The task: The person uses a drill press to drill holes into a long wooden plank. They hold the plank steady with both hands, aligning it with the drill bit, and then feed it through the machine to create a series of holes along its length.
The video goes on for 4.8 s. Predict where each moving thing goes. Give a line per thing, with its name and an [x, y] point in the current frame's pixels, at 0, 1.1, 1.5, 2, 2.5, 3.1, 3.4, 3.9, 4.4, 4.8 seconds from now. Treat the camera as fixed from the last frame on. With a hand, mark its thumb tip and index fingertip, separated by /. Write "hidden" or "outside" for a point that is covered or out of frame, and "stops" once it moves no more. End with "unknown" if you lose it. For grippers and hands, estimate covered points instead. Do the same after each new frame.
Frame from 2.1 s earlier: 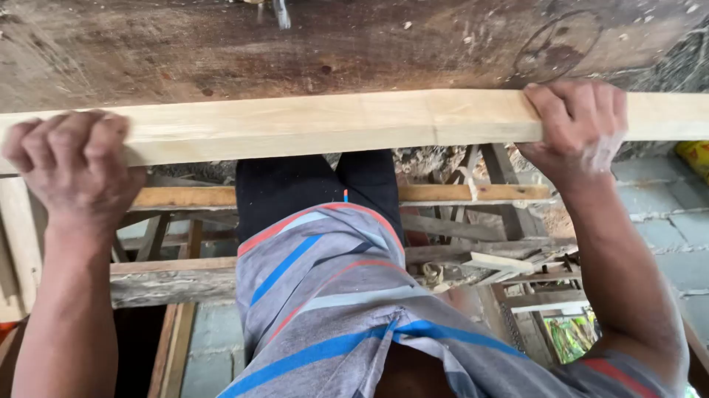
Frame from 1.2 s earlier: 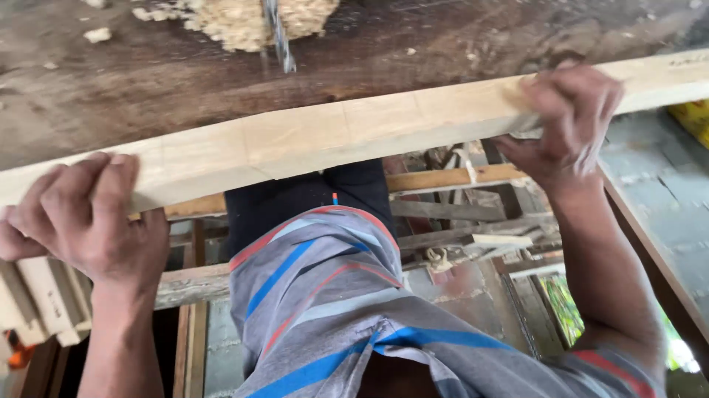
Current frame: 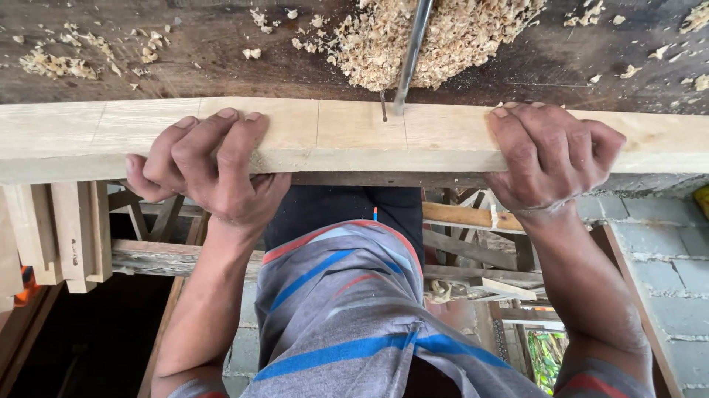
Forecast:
long pale wooden plank: [318, 136] [313, 125] [312, 121] [311, 114] [316, 151] [383, 136] [387, 133] [387, 130] [388, 125] [391, 121]
left hand: [260, 155]/[263, 123] [231, 122]/[258, 112] [239, 112]/[253, 108] [230, 100]/[248, 98] [258, 140]/[265, 135] [305, 127]/[333, 126] [305, 126]/[336, 121] [309, 127]/[335, 116] [306, 123]/[334, 115] [321, 111]/[334, 109]
right hand: [486, 177]/[493, 112] [492, 143]/[490, 103] [483, 155]/[489, 102] [487, 142]/[494, 93] [483, 192]/[491, 123] [532, 142]/[560, 121] [557, 135]/[562, 119] [557, 129]/[565, 116] [562, 145]/[567, 108] [589, 112]/[571, 103]

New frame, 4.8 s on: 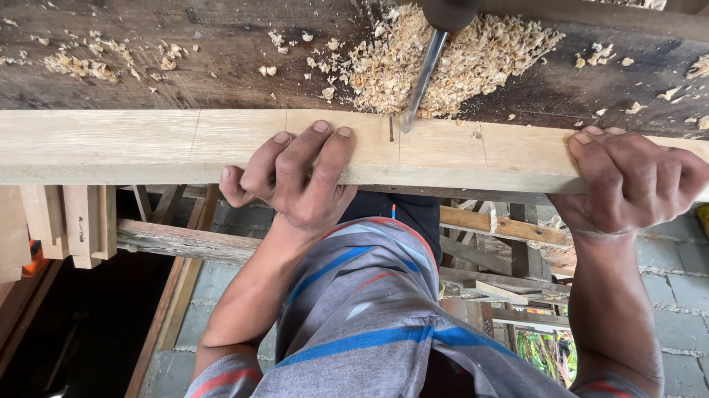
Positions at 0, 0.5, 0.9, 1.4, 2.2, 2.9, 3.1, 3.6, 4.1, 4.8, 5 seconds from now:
long pale wooden plank: [399, 149] [401, 146] [400, 158] [384, 162] [389, 146] [390, 150] [387, 159] [399, 145] stops
left hand: [333, 138]/[346, 136] [331, 124]/[348, 128] [315, 138]/[346, 144] [317, 157]/[334, 150] [317, 133]/[338, 131] [318, 132]/[342, 136] [315, 160]/[342, 147] [327, 115]/[355, 124] [327, 132]/[351, 123] [330, 143]/[356, 128] [345, 125]/[350, 129]
right hand: [588, 158]/[573, 144] [579, 167]/[577, 140] [596, 158]/[575, 153] [560, 150]/[553, 153] [557, 175]/[563, 143] [555, 167]/[570, 151] [586, 139]/[561, 149] [561, 188]/[564, 144] [583, 139]/[570, 144] [599, 130]/[586, 138] [598, 127]/[579, 139]

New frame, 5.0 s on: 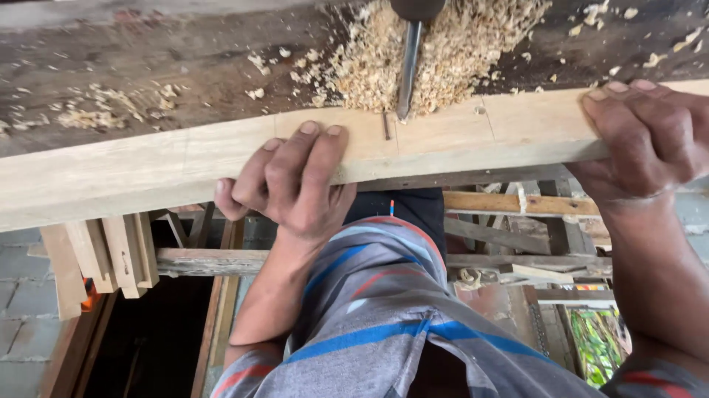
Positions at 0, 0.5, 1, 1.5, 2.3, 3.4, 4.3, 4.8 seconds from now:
long pale wooden plank: [397, 143] [396, 143] [390, 141] [396, 140] [374, 174] [363, 152] [364, 143] [369, 147]
left hand: [331, 131]/[337, 135] [321, 157]/[336, 134] [326, 136]/[338, 134] [324, 140]/[341, 133] [380, 187]/[400, 157] [279, 152]/[301, 133] [261, 145]/[293, 132] [273, 142]/[298, 138]
right hand: [614, 88]/[594, 105] [612, 103]/[592, 105] [618, 143]/[591, 94] [636, 88]/[590, 98] [572, 146]/[528, 145] [562, 126]/[547, 114] [573, 112]/[555, 106] [575, 104]/[553, 113]

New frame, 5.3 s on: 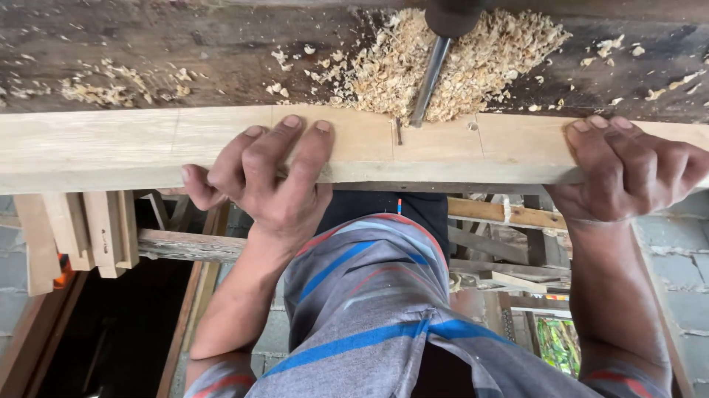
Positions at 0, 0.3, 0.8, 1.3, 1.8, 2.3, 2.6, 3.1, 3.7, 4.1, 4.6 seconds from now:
long pale wooden plank: [392, 148] [389, 150] [393, 150] [407, 143] [411, 141] [397, 145] [400, 154] [400, 145] [400, 155] [386, 175] [373, 184]
left hand: [286, 137]/[328, 128] [300, 147]/[328, 138] [307, 147]/[332, 139] [303, 140]/[341, 124] [320, 134]/[345, 123] [300, 142]/[322, 127] [315, 137]/[350, 135] [307, 130]/[338, 126] [311, 160]/[336, 136] [306, 190]/[329, 167] [335, 169]/[336, 168]
right hand: [560, 179]/[573, 131] [590, 106]/[584, 122] [609, 108]/[592, 124] [612, 128]/[599, 120] [617, 113]/[605, 114] [581, 173]/[599, 112] [596, 190]/[623, 113] [601, 153]/[606, 106] [553, 148]/[597, 121] [586, 186]/[554, 147] [567, 167]/[538, 155]

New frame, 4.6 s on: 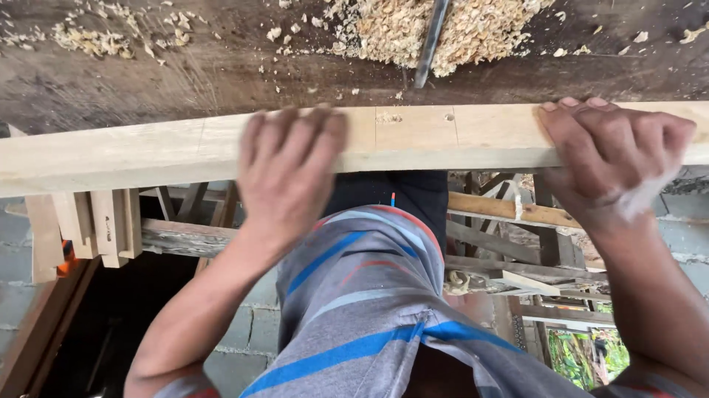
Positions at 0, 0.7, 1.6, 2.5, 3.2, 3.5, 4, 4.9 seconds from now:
long pale wooden plank: [376, 139] [372, 107] [372, 99] [378, 111] [390, 92] [399, 89] [399, 87] [415, 89]
left hand: [335, 118]/[336, 114] [279, 95]/[313, 90] [266, 85]/[300, 81] [278, 119]/[313, 98] [278, 70]/[321, 66] [299, 70]/[334, 63] [313, 57]/[324, 57] [317, 80]/[345, 53]
right hand: [586, 120]/[555, 109] [544, 124]/[587, 76] [574, 106]/[589, 60] [570, 110]/[616, 56] [587, 100]/[623, 62] [624, 67]/[641, 52] [615, 82]/[629, 53] [649, 60]/[674, 48]

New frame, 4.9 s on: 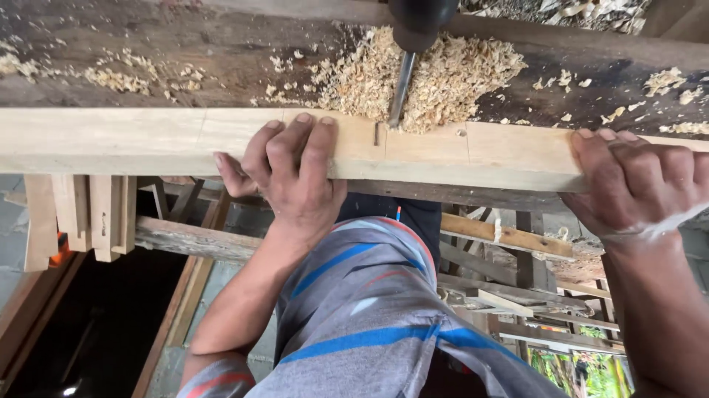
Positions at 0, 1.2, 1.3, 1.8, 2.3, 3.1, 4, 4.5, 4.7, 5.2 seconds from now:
long pale wooden plank: [383, 151] [362, 155] [365, 158] [356, 184] [340, 166] [343, 156] [342, 146] [345, 158] [350, 156] [358, 147]
left hand: [305, 142]/[328, 124] [287, 148]/[310, 135] [297, 164]/[314, 139] [395, 200]/[425, 178] [282, 159]/[307, 147] [290, 135]/[302, 134] [296, 110]/[300, 126] [296, 144]/[309, 135] [306, 142]/[317, 134] [309, 121]/[324, 116]
right hand: [564, 145]/[583, 136] [543, 171]/[554, 126] [529, 194]/[558, 131] [515, 175]/[502, 167] [486, 196]/[503, 153] [504, 173]/[512, 143] [513, 163]/[520, 135] [501, 161]/[526, 134] [525, 153]/[528, 135] [515, 174]/[529, 144]

